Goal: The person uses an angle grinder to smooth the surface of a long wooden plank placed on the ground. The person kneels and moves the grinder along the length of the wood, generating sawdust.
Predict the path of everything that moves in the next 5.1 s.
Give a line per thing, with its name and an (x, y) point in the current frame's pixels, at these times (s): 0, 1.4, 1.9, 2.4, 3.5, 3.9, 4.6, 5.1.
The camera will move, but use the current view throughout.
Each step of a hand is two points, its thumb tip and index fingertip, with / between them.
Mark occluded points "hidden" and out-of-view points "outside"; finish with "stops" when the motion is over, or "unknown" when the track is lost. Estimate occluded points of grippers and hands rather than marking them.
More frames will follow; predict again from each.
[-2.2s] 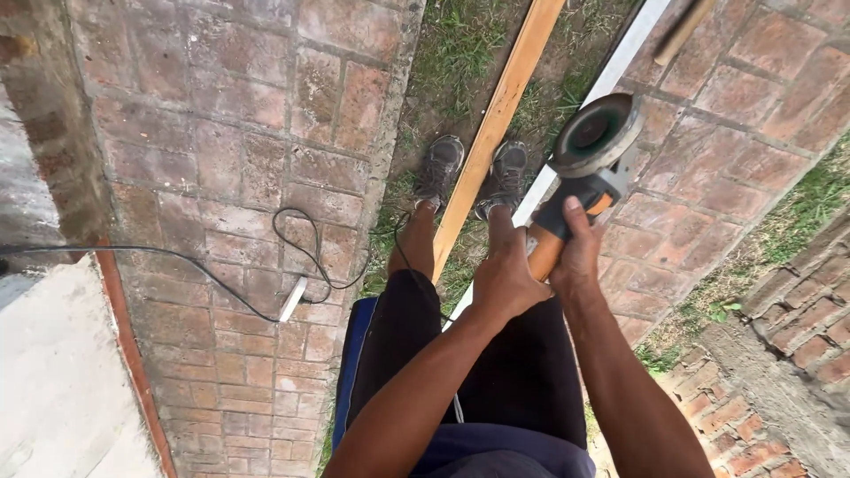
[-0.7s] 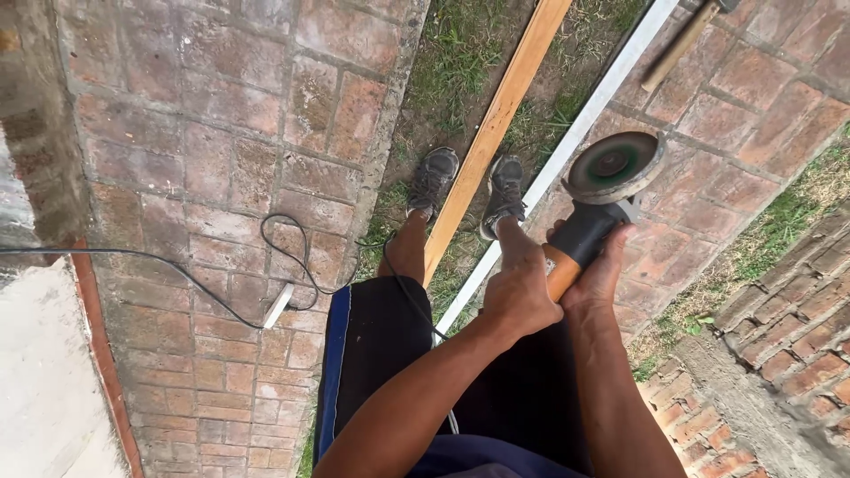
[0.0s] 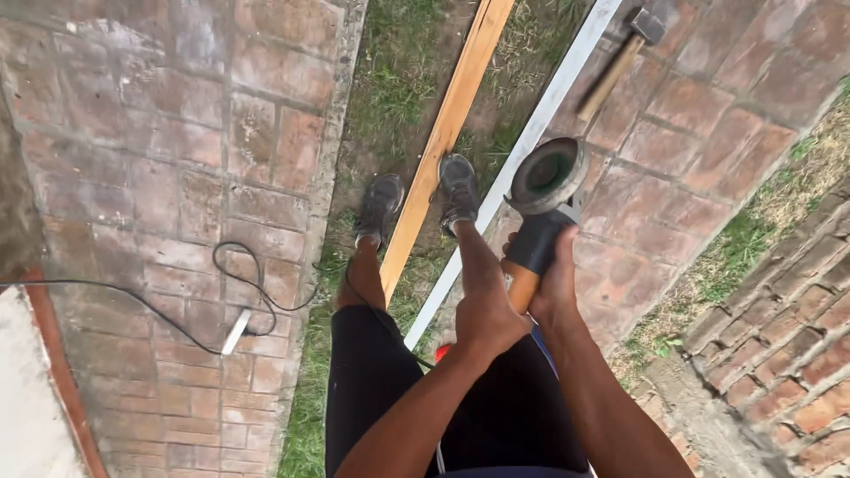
orange and black angle grinder: (539, 231) (514, 147) (509, 138) (497, 93) (480, 101) (476, 112) (473, 117) (471, 118)
left hand: (520, 312)/(466, 220) (517, 220)/(479, 179) (506, 218)/(484, 192) (494, 154)/(481, 141) (478, 160)/(468, 145) (470, 169)/(462, 153) stops
right hand: (578, 226)/(522, 227) (540, 137)/(507, 158) (533, 127)/(499, 145) (517, 82)/(491, 101) (497, 94)/(482, 101) (494, 103)/(476, 113) (492, 108)/(469, 123) (490, 108)/(468, 124)

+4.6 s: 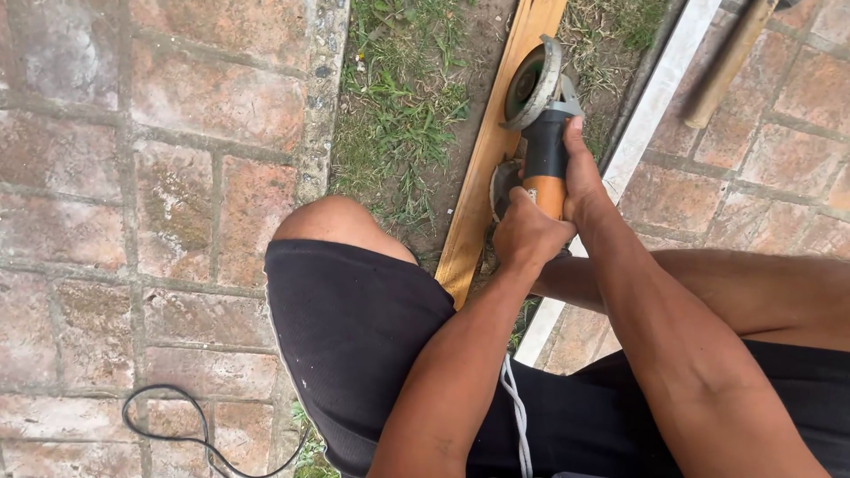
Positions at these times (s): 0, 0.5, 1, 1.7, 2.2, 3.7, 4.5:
orange and black angle grinder: (546, 134) (543, 135) (539, 136) (541, 134) (541, 128) (546, 111) (547, 103)
left hand: (562, 226)/(531, 205) (560, 230)/(529, 206) (565, 219)/(527, 206) (561, 229)/(529, 207) (560, 221)/(531, 201) (564, 207)/(532, 184) (566, 199)/(534, 177)
right hand: (575, 116)/(530, 149) (573, 116)/(530, 151) (569, 117)/(524, 148) (567, 115)/(527, 149) (567, 113)/(533, 139) (566, 96)/(537, 116) (569, 88)/(540, 107)

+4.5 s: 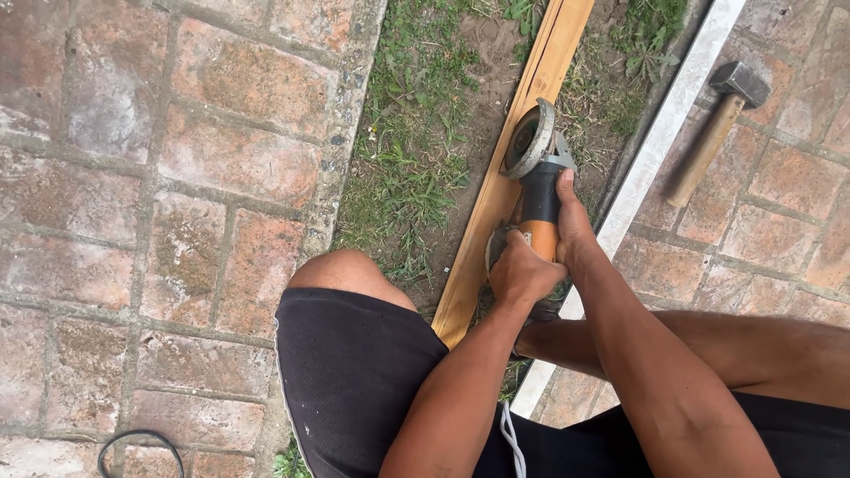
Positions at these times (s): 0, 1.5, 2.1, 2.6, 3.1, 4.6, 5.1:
orange and black angle grinder: (539, 182) (546, 162) (548, 153) (554, 139) (554, 134) (558, 123) (561, 115)
left hand: (556, 272)/(526, 247) (559, 251)/(532, 228) (562, 242)/(537, 220) (565, 227)/(538, 206) (561, 222)/(539, 204) (565, 210)/(540, 189) (568, 204)/(545, 181)
right hand: (559, 170)/(533, 183) (565, 149)/(537, 167) (567, 142)/(543, 156) (572, 126)/(545, 147) (572, 122)/(545, 142) (576, 107)/(547, 138) (580, 100)/(554, 133)

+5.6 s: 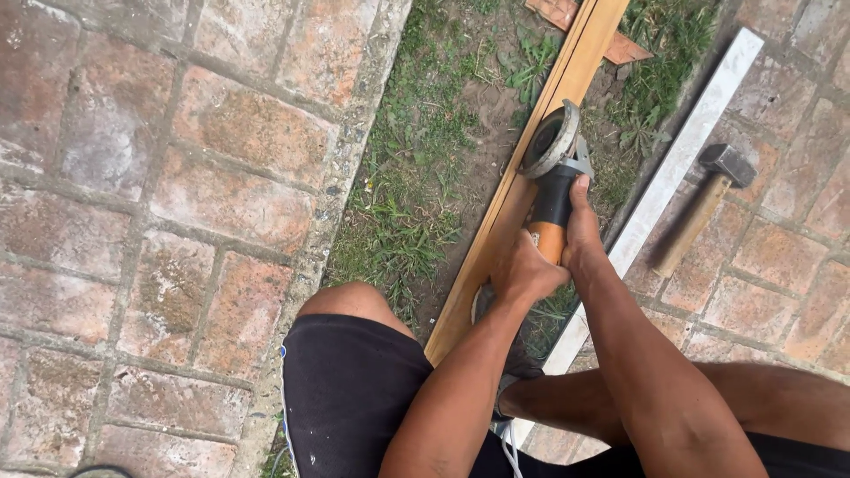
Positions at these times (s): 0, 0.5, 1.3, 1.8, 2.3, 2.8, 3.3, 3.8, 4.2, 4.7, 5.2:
orange and black angle grinder: (555, 186) (556, 179) (559, 228) (523, 299) (510, 317) (505, 320) (504, 320) (503, 318) (502, 317) stops
left hand: (555, 273)/(534, 248) (554, 268)/(537, 245) (552, 320)/(534, 290) (524, 402)/(501, 361) (514, 419)/(490, 379) (509, 420)/(487, 381) (509, 420)/(487, 385) (510, 421)/(487, 384) (509, 419)/(487, 381) (511, 413)/(487, 377) (511, 411)/(486, 375)
right hand: (576, 172)/(546, 196) (579, 169)/(550, 194) (586, 213)/(549, 231) (549, 292)/(514, 302) (534, 308)/(503, 321) (528, 311)/(498, 323) (529, 309)/(497, 324) (529, 307)/(497, 324) (527, 306)/(497, 324) (526, 304)/(496, 322) (523, 302)/(496, 313)

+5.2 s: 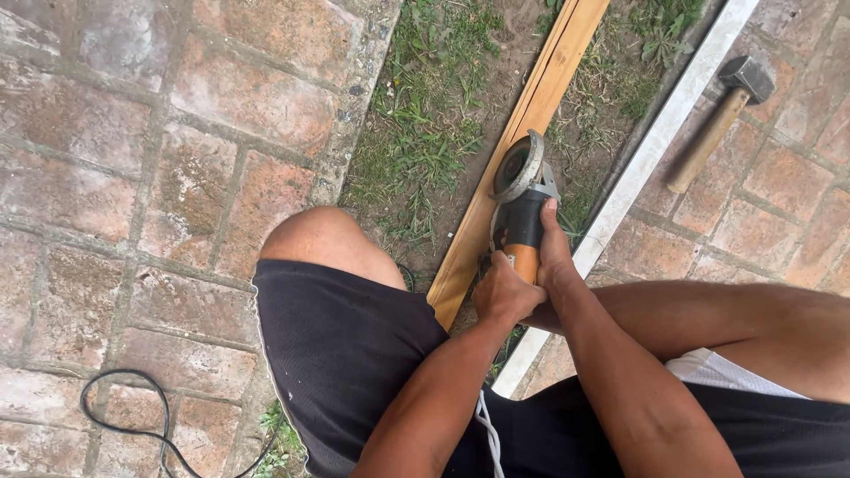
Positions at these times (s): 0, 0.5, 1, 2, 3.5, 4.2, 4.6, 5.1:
orange and black angle grinder: (525, 207) (525, 205) (528, 200) (525, 203) (530, 191) (530, 188) (535, 180) (538, 183)
left hand: (535, 294)/(509, 268) (535, 291)/(509, 265) (538, 286)/(509, 259) (535, 290)/(508, 262) (536, 277)/(511, 249) (537, 273)/(513, 247) stops
right hand: (544, 200)/(516, 218) (549, 199)/(516, 221) (551, 191)/(519, 212) (545, 195)/(518, 214) (552, 184)/(518, 207) (550, 178)/(521, 202) (552, 171)/(525, 195) (563, 174)/(527, 195)

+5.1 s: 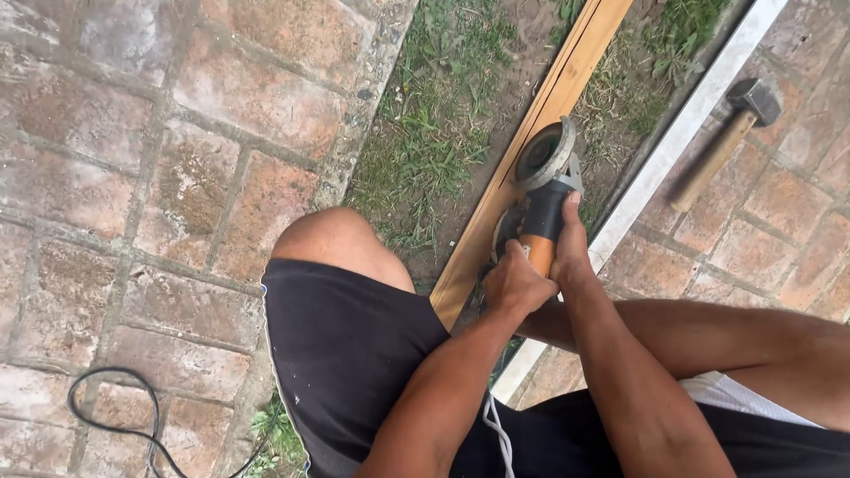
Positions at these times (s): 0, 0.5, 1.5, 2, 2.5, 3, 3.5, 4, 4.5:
orange and black angle grinder: (546, 199) (542, 199) (555, 174) (560, 163) (566, 150) (574, 138) (595, 139) (554, 200) (540, 210)
left hand: (546, 286)/(522, 257) (543, 286)/(520, 258) (558, 258)/(533, 234) (565, 248)/(537, 225) (572, 236)/(545, 213) (577, 222)/(553, 202) (590, 230)/(567, 195) (561, 292)/(534, 261) (547, 300)/(523, 273)
right hand: (571, 192)/(533, 210) (563, 191)/(529, 210) (572, 161)/(542, 186) (576, 151)/(544, 176) (584, 138)/(551, 163) (593, 121)/(559, 150) (625, 131)/(585, 151) (573, 191)/(542, 211) (561, 201)/(535, 222)

